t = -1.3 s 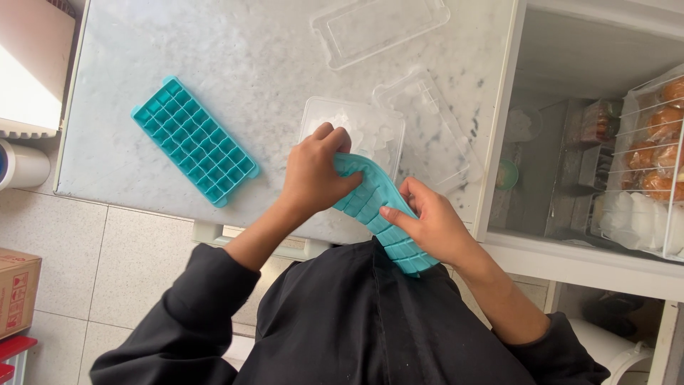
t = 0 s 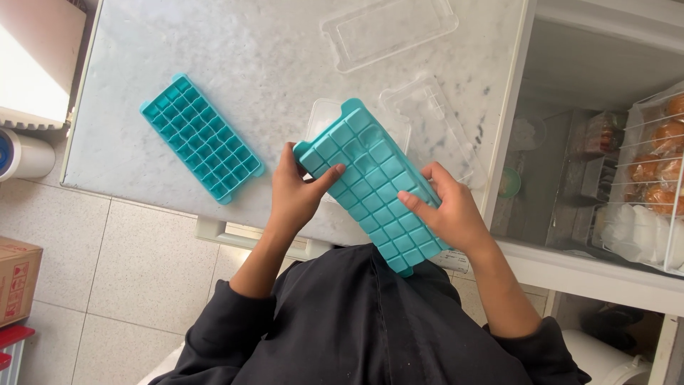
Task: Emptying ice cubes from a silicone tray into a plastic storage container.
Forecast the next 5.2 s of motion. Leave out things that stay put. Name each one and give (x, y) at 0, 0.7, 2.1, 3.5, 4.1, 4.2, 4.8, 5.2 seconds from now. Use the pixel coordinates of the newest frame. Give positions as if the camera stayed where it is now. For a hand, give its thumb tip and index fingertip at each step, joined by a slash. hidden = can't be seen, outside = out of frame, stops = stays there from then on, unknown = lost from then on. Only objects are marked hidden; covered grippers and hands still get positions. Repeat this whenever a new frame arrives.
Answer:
teal silicone ice cube tray: (374, 187) (369, 188) (340, 201) (367, 192) (377, 182) (383, 179) (463, 146) (461, 111)
left hand: (342, 170)/(313, 155) (363, 186)/(325, 163) (183, 199)/(280, 110) (349, 165)/(329, 159) (363, 154)/(339, 152) (366, 156)/(344, 152) (336, 121)/(343, 130) (296, 144)/(317, 149)
right hand: (398, 198)/(414, 190) (393, 207)/(414, 205) (391, 222)/(380, 237) (381, 207)/(402, 204) (394, 207)/(416, 202) (392, 210)/(415, 206) (487, 152)/(463, 157) (468, 169)/(490, 155)

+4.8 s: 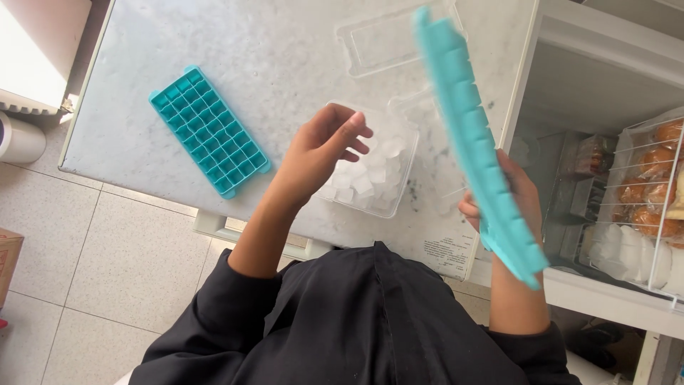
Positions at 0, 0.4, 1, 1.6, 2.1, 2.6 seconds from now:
teal silicone ice cube tray: (476, 150) (478, 115) (303, 169) (164, 163) (201, 159) (214, 151)
clear plastic tray lid: (432, 150) (432, 150) (432, 150) (432, 150) (434, 152) (525, 160)
left hand: (359, 113)/(362, 124) (314, 134)/(332, 142) (292, 199)/(322, 170) (126, 168)/(158, 155) (176, 147)/(189, 154) (196, 152)/(174, 150)
right hand: (499, 157)/(475, 161) (481, 172)/(502, 160) (396, 212)/(402, 172) (430, 189)/(464, 162) (415, 198)/(457, 160) (456, 205)/(508, 187)

